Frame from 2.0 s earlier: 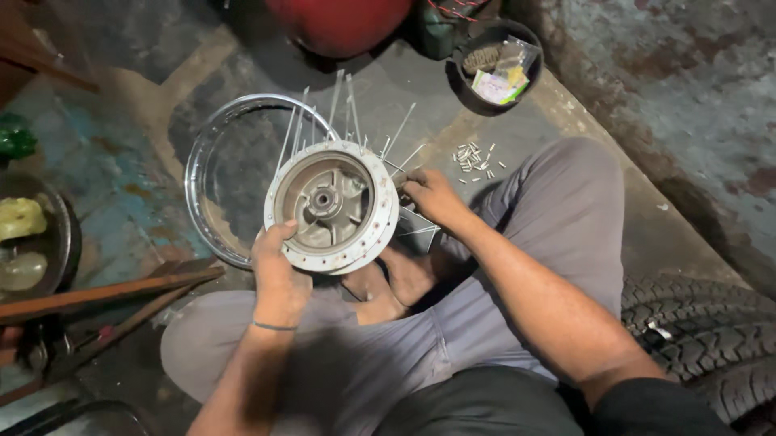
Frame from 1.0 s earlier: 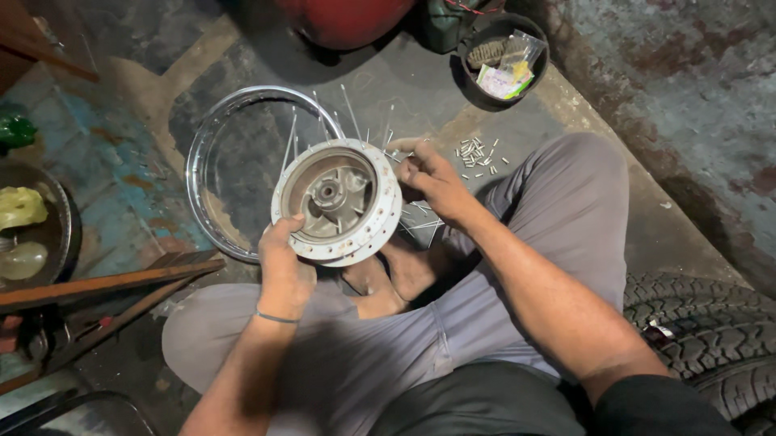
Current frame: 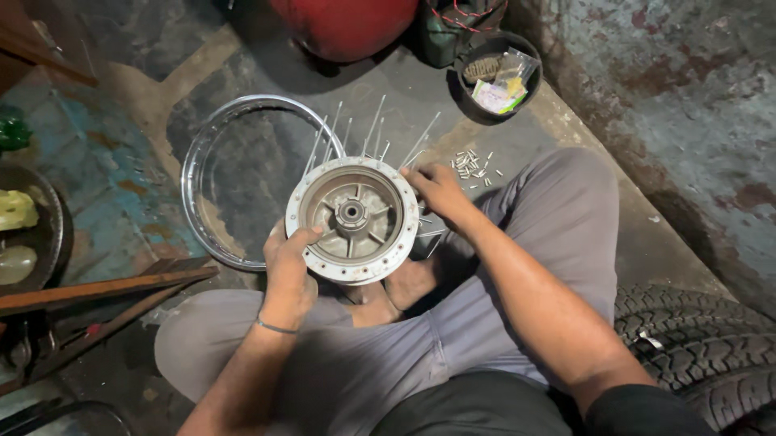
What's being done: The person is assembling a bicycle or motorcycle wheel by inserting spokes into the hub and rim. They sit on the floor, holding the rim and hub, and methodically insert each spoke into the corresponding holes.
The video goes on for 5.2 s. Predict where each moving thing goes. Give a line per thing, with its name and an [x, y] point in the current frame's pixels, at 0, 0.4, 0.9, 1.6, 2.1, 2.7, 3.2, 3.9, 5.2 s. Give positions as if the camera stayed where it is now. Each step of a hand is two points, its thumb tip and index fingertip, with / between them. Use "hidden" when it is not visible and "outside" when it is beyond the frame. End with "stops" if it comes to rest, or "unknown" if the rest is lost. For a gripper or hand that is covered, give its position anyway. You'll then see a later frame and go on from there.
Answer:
silver wheel hub: [352, 220] [355, 224] [354, 223] [360, 229] [359, 220] [344, 217] [347, 218] [361, 221] [324, 204]
thin metal spoke: [421, 138] [439, 163] hidden hidden hidden hidden hidden hidden hidden
left hand: [316, 230]/[312, 204] [323, 230]/[316, 205] [322, 231]/[316, 205] [328, 234]/[326, 207] [316, 219]/[314, 195] [314, 225]/[305, 202] [316, 225]/[307, 203] [339, 224]/[323, 204] [296, 217]/[288, 197]
right hand: [406, 173]/[408, 188] [454, 140]/[456, 133] [405, 169]/[423, 118] [393, 192]/[385, 156] [392, 192]/[380, 180] [392, 190]/[394, 187] [397, 191]/[399, 182] [444, 158]/[446, 153] [401, 197]/[393, 184]

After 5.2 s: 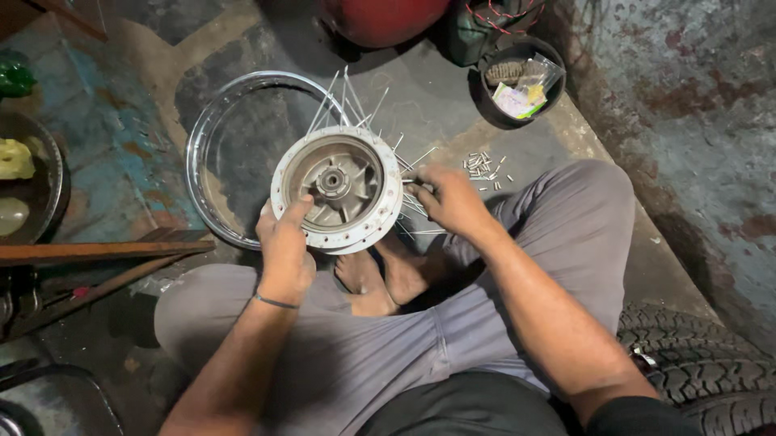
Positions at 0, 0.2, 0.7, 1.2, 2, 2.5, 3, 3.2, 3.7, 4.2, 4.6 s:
silver wheel hub: [336, 189] [348, 202] [349, 198] [352, 206] [353, 207] [366, 203] [385, 181] [379, 179] [357, 186] stops
thin metal spoke: hidden hidden [421, 158] [448, 163] hidden hidden hidden hidden hidden hidden hidden
left hand: [306, 199]/[299, 178] [318, 206]/[311, 188] [319, 205]/[312, 184] [325, 210]/[316, 189] [322, 218]/[322, 196] [336, 212]/[331, 190] [335, 184]/[331, 163] [356, 190]/[340, 166] [328, 196]/[319, 177] [329, 197]/[321, 179] [336, 197]/[325, 175]
right hand: [413, 191]/[406, 177] [408, 210]/[400, 197] [413, 188]/[405, 180] [496, 142]/[500, 145] [406, 177]/[400, 171] [431, 167]/[435, 143] [422, 181]/[416, 175] [415, 190]/[418, 177] [424, 173]/[414, 196] [419, 185]/[412, 177] [426, 187]/[421, 184]

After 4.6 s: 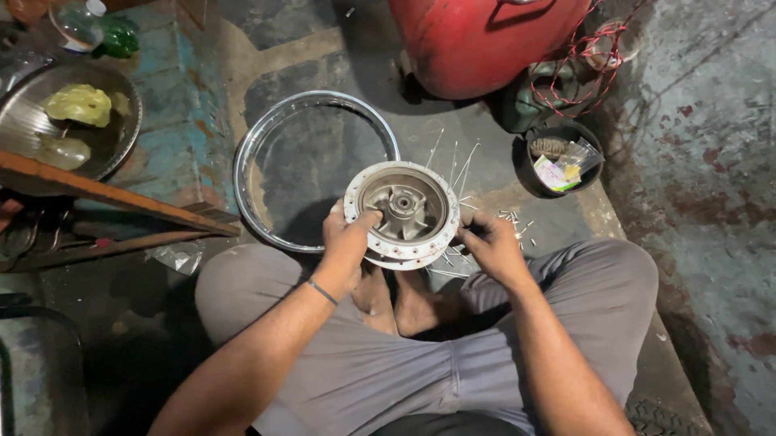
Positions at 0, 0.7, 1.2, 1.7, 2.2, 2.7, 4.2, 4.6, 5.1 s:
silver wheel hub: [401, 214] [393, 217] [393, 225] [391, 219] [398, 223] [407, 227] [379, 211] stops
left hand: [377, 215]/[372, 193] [368, 220]/[362, 195] [372, 225]/[365, 201] [367, 219]/[361, 197] [375, 221]/[370, 198] [387, 223]/[381, 200] [352, 212]/[347, 194] stops
right hand: [459, 229]/[455, 225] [461, 210]/[461, 229] [452, 220]/[472, 186] [461, 220]/[460, 207] [455, 227]/[456, 209] [477, 222]/[484, 222] [451, 220]/[453, 210] [516, 205]/[528, 192] [445, 227]/[456, 210]

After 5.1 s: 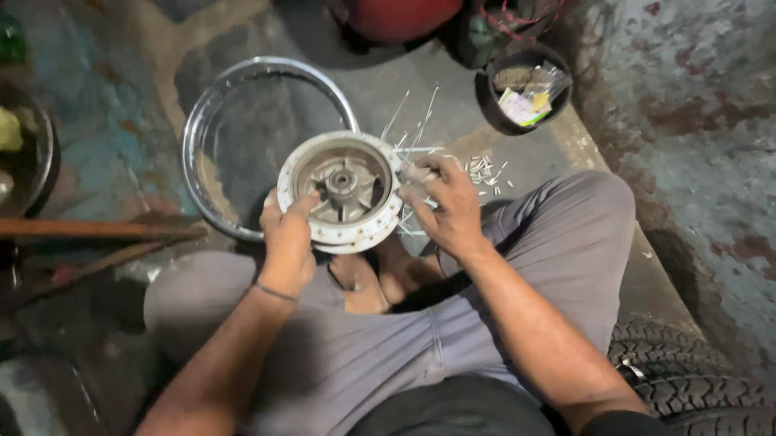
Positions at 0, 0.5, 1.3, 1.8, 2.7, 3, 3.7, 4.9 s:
silver wheel hub: [341, 190] [354, 195] [351, 189] [347, 190] [349, 198] [344, 195] [346, 203] [352, 205]
thin metal spoke: [420, 150] [470, 153] hidden hidden hidden hidden hidden hidden
left hand: [313, 194]/[305, 177] [327, 196]/[317, 172] [316, 200]/[313, 171] [314, 198]/[306, 173] [321, 204]/[311, 177] [308, 204]/[310, 177] [316, 208]/[309, 179] [323, 208]/[317, 183]
right hand: [407, 191]/[413, 172] [442, 155]/[446, 148] [427, 173]/[409, 180] [413, 186]/[412, 162] [491, 154]/[484, 149] [412, 172]/[408, 178] [437, 157]/[443, 138] [405, 186]/[406, 173]

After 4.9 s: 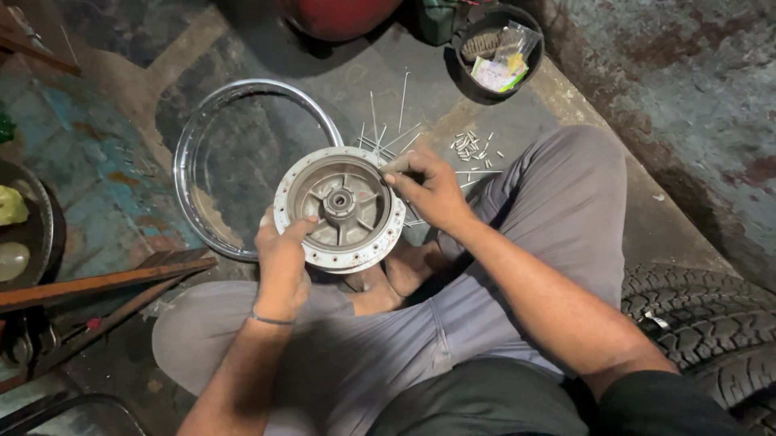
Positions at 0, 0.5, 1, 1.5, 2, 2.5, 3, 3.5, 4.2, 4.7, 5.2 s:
silver wheel hub: [339, 210] [340, 208] [342, 209] [346, 212] [346, 208] [346, 206] [350, 207] [348, 205] [351, 205] [351, 207] [363, 204]
left hand: [312, 219]/[301, 195] [315, 217]/[303, 192] [312, 218]/[299, 191] [319, 219]/[305, 193] [320, 215]/[305, 188] [321, 215]/[306, 190] [323, 214]/[310, 188] [322, 211]/[306, 185] [325, 211]/[311, 186] [326, 214]/[308, 188] [332, 213]/[323, 190]
right hand: [387, 181]/[385, 167] [390, 174]/[385, 155] [388, 185]/[389, 162] [404, 177]/[410, 161] [393, 180]/[398, 173] [397, 185]/[396, 164] [405, 178]/[403, 165] [403, 177]/[403, 169] [403, 176]/[402, 167] [476, 119]/[478, 118] [408, 154]/[396, 167]

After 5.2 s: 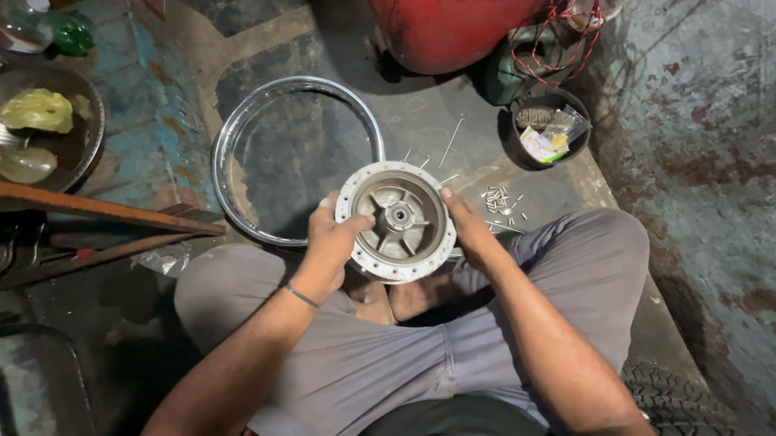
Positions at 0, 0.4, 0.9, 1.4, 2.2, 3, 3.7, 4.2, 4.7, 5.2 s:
silver wheel hub: [395, 220] [405, 207] [372, 205] [371, 209] [382, 215] [394, 221] [400, 223] [392, 224] [385, 222] [379, 217]
left hand: [370, 218]/[366, 195] [377, 202]/[371, 188] [337, 205]/[337, 187] [337, 209]/[336, 189] [355, 213]/[351, 189] [367, 216]/[360, 191] [376, 219]/[371, 197] [368, 218]/[363, 199] [354, 218]/[351, 190] [350, 214]/[344, 187]
right hand: [449, 189]/[431, 197] [465, 193]/[444, 198] [422, 210]/[427, 204] [430, 210]/[419, 190] [507, 174]/[510, 168] [512, 172]/[509, 181] [474, 180]/[473, 187] [435, 205]/[436, 187] [446, 194]/[433, 190] [440, 214]/[441, 197]

